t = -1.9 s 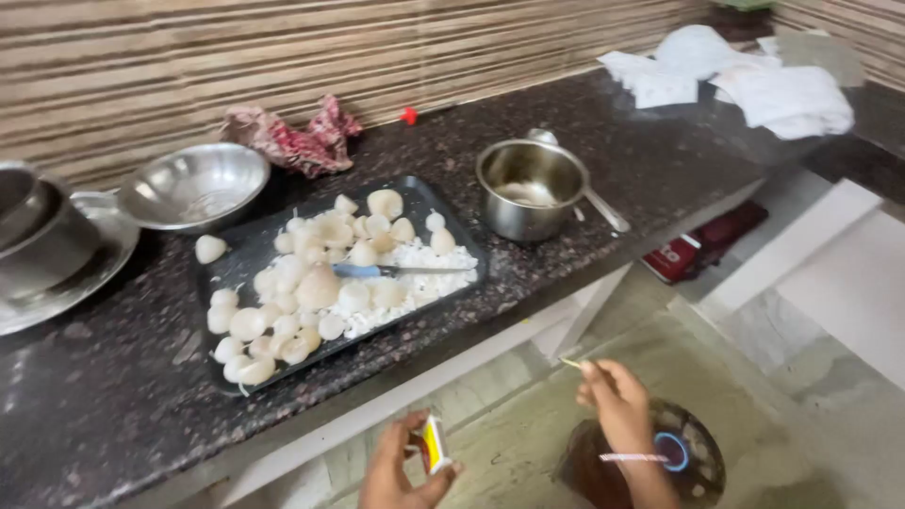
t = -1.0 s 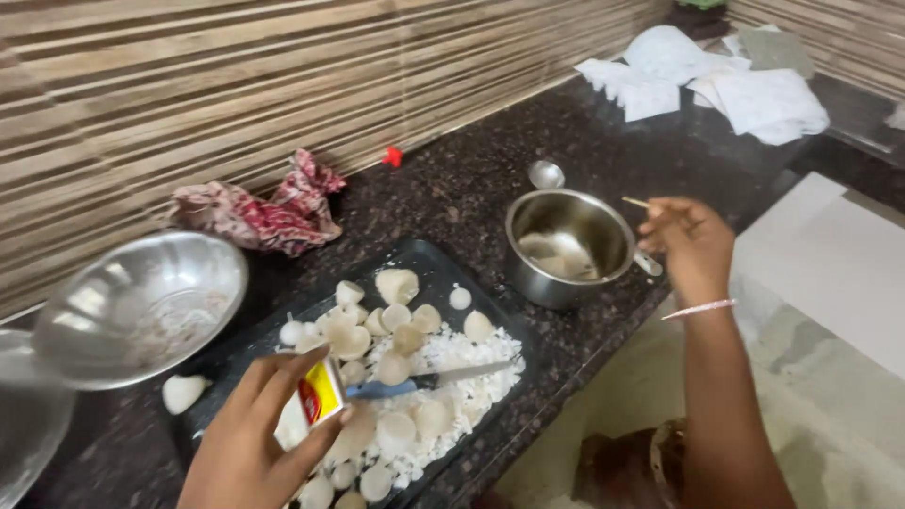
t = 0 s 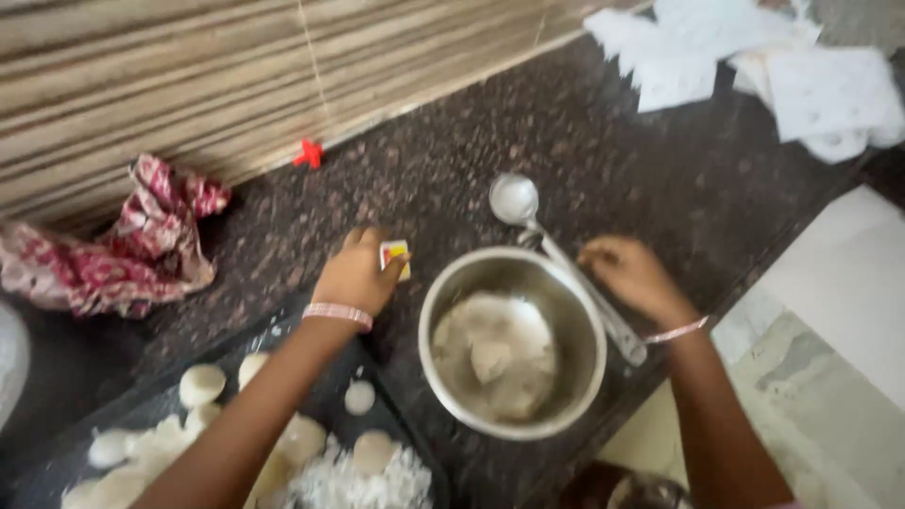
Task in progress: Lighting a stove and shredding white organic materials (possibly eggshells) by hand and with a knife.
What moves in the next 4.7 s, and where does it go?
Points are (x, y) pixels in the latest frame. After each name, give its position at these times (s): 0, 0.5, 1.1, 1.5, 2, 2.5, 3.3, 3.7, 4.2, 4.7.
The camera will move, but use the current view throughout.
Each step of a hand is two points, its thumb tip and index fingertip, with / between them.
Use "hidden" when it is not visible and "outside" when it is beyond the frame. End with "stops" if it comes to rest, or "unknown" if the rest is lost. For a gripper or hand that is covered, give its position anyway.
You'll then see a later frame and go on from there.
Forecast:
yellow matchbox: (394, 257) (374, 240) stops
steel pot with white residue: (512, 342) (532, 342) (81, 448) outside outside outside stops
blue-handled knife: outside outside outside outside (363, 398) (397, 322) stops
black tray: (240, 438) (240, 438) (240, 438) (240, 438) (240, 438) outside (319, 408) (316, 394) (299, 408) (299, 408)
large cream-white chunk: (256, 370) (256, 370) (256, 370) (256, 370) (256, 370) (256, 370) (335, 297) outside outside outside
large pinkish-white chunk: outside outside outside outside outside outside outside outside (267, 427) (198, 437)
left hand: (406, 258)/(384, 239) (457, 320)/(460, 329) outside outside outside outside outside outside outside outside/(125, 494)
right hand: (588, 259)/(581, 258) (584, 269)/(579, 253) (387, 390)/(382, 379) outside (403, 391)/(385, 369) (218, 439)/(236, 382) (301, 330)/(314, 296) outside outside/(194, 450) outside/(141, 447)

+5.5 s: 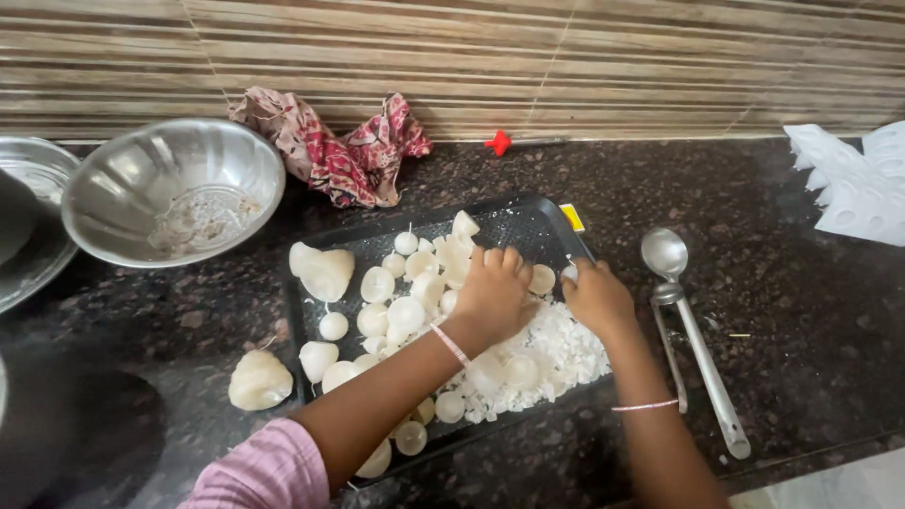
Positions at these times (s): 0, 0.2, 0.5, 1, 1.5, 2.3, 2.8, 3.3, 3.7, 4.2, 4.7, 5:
small round white shell: (570, 273) (562, 252) (530, 252) (511, 204) (523, 201) stops
small beige cone shell: (551, 301) (563, 284) (527, 276) (511, 222) (554, 228) stops
handful of white shavings: hidden hidden hidden hidden hidden hidden hidden (553, 338) (557, 329) (529, 302) (517, 319) (328, 323)
left hand: (532, 304)/(525, 263) (516, 283)/(512, 271) (511, 291)/(511, 268) (451, 246)/(442, 224) (516, 388)/(498, 353) (474, 331)/(478, 296) (464, 313)/(476, 294) (474, 264)/(479, 248) (525, 317)/(478, 293) (526, 300)/(512, 286) (480, 279)/(497, 282) (263, 272)/(292, 273)
right hand: (564, 283)/(578, 262) (554, 260)/(563, 250) (525, 261)/(519, 250) (527, 232)/(524, 222) (542, 328)/(548, 298) (533, 298)/(528, 282) (534, 342)/(532, 316) (565, 261)/(565, 246) (589, 298)/(587, 284) (550, 299)/(531, 292) (540, 279)/(514, 276) (370, 245)/(329, 249)

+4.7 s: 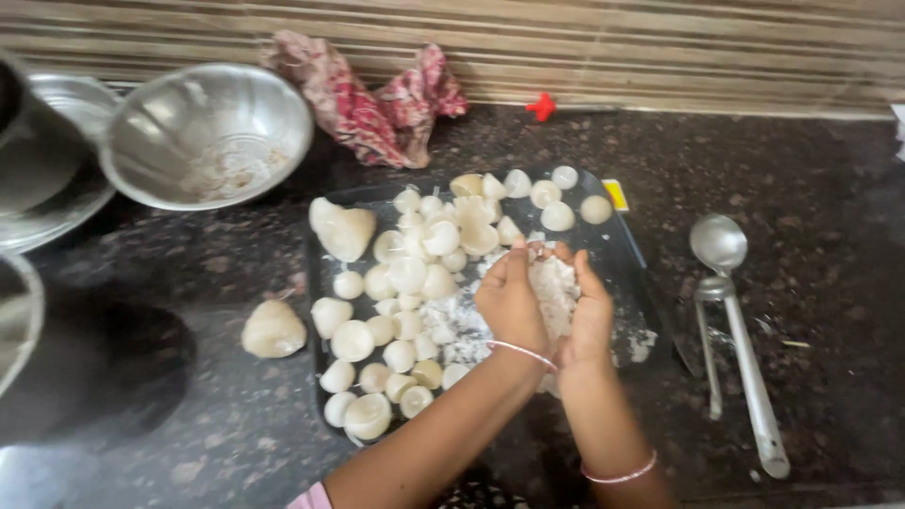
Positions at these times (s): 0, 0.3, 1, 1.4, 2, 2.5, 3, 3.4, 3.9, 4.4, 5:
handful of white shavings: (552, 293) (410, 247) (67, 350) outside stops
handful of white shavings: hidden hidden hidden hidden (519, 345) (566, 346) (579, 320) (566, 300) (593, 325) (612, 320) (495, 279)
left hand: (517, 246)/(534, 250) (291, 209)/(320, 213) outside (90, 319)/(66, 284) (457, 370)/(477, 316) (565, 282)/(558, 251) (574, 325)/(547, 292) (567, 315)/(556, 295) (595, 303)/(584, 293) (600, 274)/(618, 291) (459, 222)/(482, 233)
right hand: (582, 254)/(553, 247) (403, 193)/(360, 194) outside (268, 269)/(263, 248) (555, 290)/(557, 261) (569, 288)/(557, 286) (621, 283)/(615, 273) (573, 307)/(560, 292) (619, 304)/(587, 288) (635, 296)/(614, 290) (527, 228)/(494, 230)

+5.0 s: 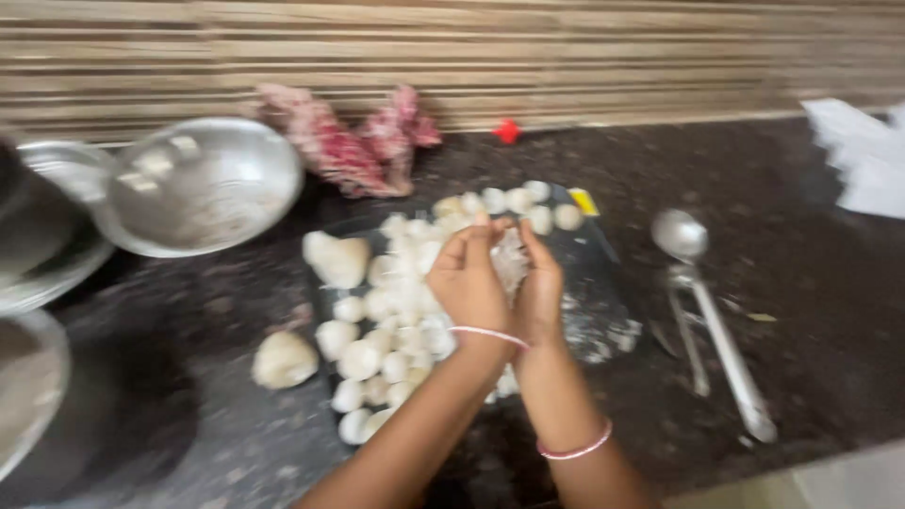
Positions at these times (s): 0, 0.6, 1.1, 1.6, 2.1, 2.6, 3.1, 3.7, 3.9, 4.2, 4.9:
steel pot with white residue: (25, 396) (25, 396) (25, 396) (28, 417) (319, 449) outside outside outside outside outside outside
handful of white shavings: (509, 262) outside outside hidden hidden hidden hidden hidden hidden hidden hidden
left hand: (477, 219)/(495, 226) outside outside outside (120, 500)/(103, 369) outside outside outside outside outside outside
right hand: (526, 219)/(501, 225) outside outside outside (354, 505)/(371, 481) outside outside outside outside outside (636, 481)/(573, 438)

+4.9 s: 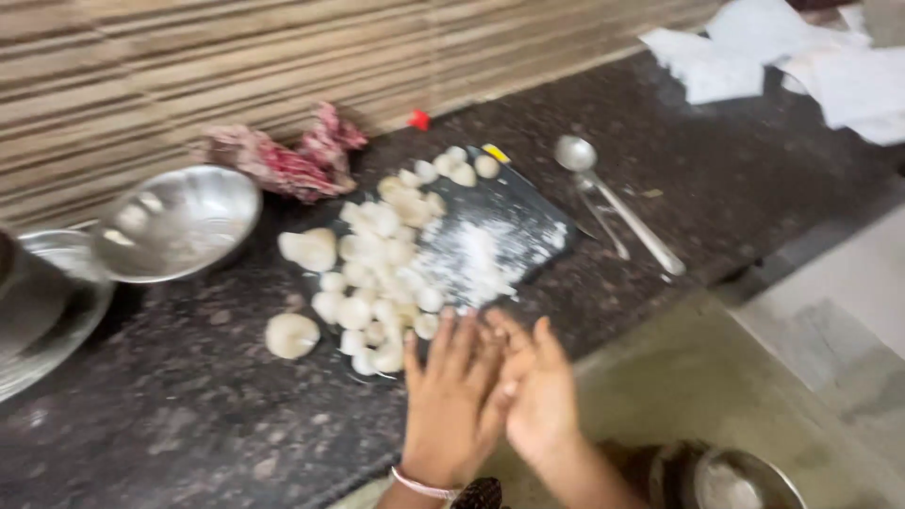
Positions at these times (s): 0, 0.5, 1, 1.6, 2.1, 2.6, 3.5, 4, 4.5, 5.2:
black tray: (431, 262) (431, 262) (458, 267) (448, 279) (417, 267) stops
large cream-white chunk: (291, 335) (310, 332) (299, 320) (362, 279) (373, 307) (382, 300) (391, 312) (383, 346) (367, 338) (718, 390)
left hand: (512, 397)/(501, 344) (302, 350)/(269, 298) (304, 318)/(260, 291) (377, 274)/(335, 250) (394, 304)/(356, 262) (399, 296)/(366, 258) (406, 313)/(374, 273) (393, 349)/(360, 309) (389, 343)/(350, 302) (621, 375)/(623, 310)
right hand: (535, 325)/(488, 313) (410, 344)/(419, 312) (509, 288)/(538, 271) (501, 298)/(514, 280) (509, 310)/(535, 282) (489, 328)/(508, 330) (503, 343)/(509, 342) (501, 337)/(513, 333) (511, 272)/(507, 262) (742, 398)/(723, 403)

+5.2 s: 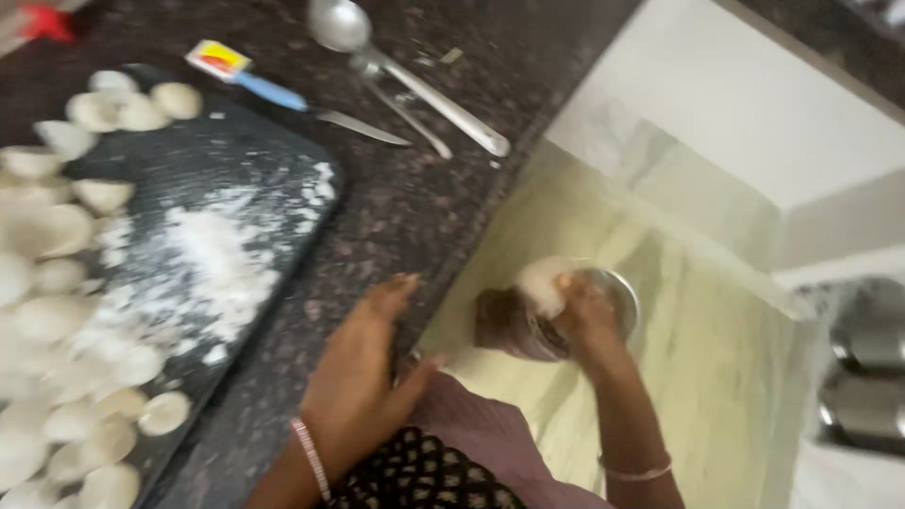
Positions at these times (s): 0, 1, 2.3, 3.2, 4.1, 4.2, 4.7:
blue-handled knife: (315, 112) (315, 112) (315, 112) (297, 113) (352, 145) (362, 175) (365, 230)
black tray: (141, 269) (141, 269) (141, 269) (141, 269) (124, 301) (127, 320) (26, 392)
large cream-white chunk: (544, 284) (590, 321) hidden hidden hidden hidden hidden
left hand: (434, 365)/(412, 278) (418, 295)/(396, 258) (205, 341)/(174, 332) outside outside outside outside
right hand: (566, 285)/(552, 289) (668, 277)/(680, 269) (355, 162)/(345, 162) (263, 117)/(279, 96) (307, 205)/(310, 199) (312, 231)/(321, 215) (340, 287)/(330, 262)

